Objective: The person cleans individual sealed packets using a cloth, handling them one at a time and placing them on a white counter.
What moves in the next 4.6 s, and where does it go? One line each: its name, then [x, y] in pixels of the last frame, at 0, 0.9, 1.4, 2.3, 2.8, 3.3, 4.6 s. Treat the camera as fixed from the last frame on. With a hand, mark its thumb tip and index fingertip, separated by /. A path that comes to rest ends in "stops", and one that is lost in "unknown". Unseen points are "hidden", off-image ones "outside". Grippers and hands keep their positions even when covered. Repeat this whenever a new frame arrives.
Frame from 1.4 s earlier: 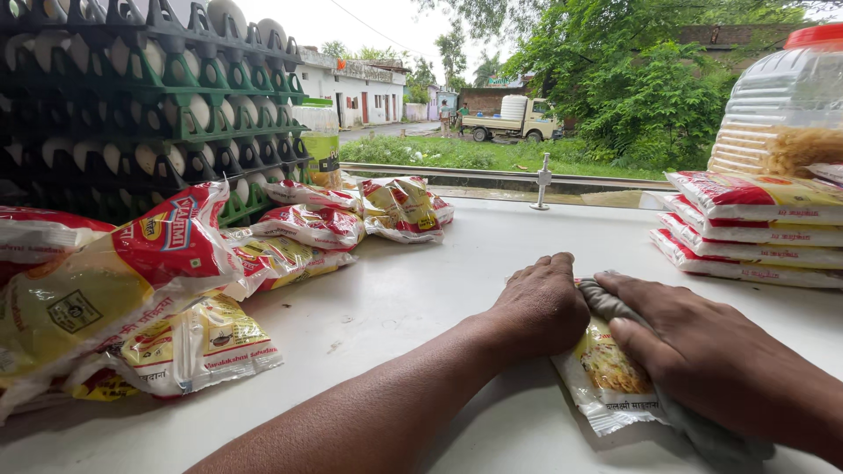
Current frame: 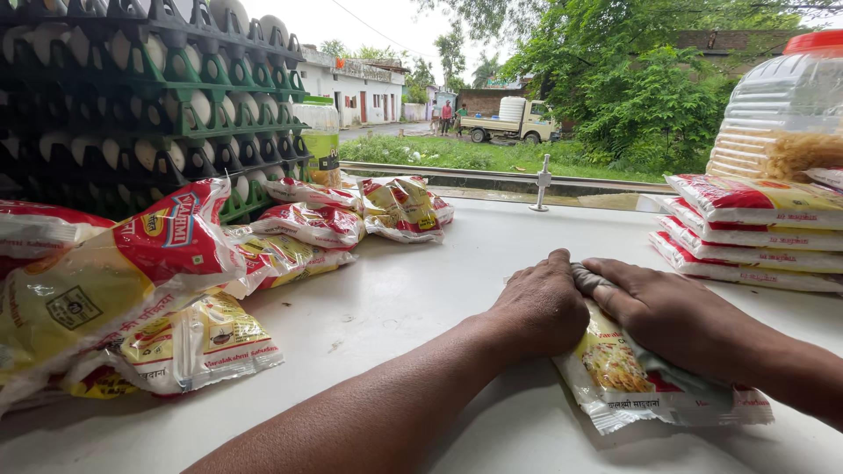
red and yellow sealed food packet: [637, 353] [625, 355] [640, 352] [635, 353] [616, 353] [617, 348] [681, 353]
grey-green cleaning cloth: [648, 345] [647, 357] [652, 341] [646, 341] [613, 340] [616, 362] [764, 377]
left hand: [572, 299]/[560, 271] [570, 302]/[557, 264] [567, 300]/[558, 273] [564, 297]/[557, 272] [572, 281]/[573, 282] [571, 289]/[570, 287] [639, 330]/[572, 343]
right hand: [592, 291]/[579, 269] [637, 339]/[627, 295] [568, 277]/[565, 262] [582, 287]/[573, 265] [628, 358]/[601, 299] [641, 410]/[582, 346] [694, 325]/[667, 286]

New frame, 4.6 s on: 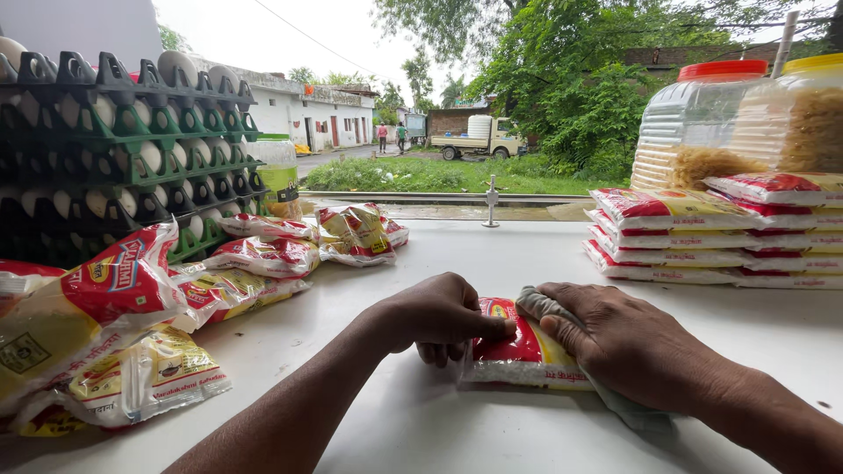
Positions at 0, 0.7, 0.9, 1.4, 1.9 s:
red and yellow sealed food packet: [547, 345] [532, 344] [528, 339] [544, 342] [558, 345]
grey-green cleaning cloth: [590, 358] [561, 355] [585, 349] [659, 349] [740, 392]
left hand: [513, 328]/[469, 344] [523, 329]/[511, 313] [531, 344]/[492, 301] [493, 312]/[460, 303] [452, 321]/[449, 306]
right hand: [549, 322]/[541, 291] [536, 323]/[522, 285] [551, 302]/[544, 272] [636, 309]/[612, 280] [623, 296]/[633, 303]

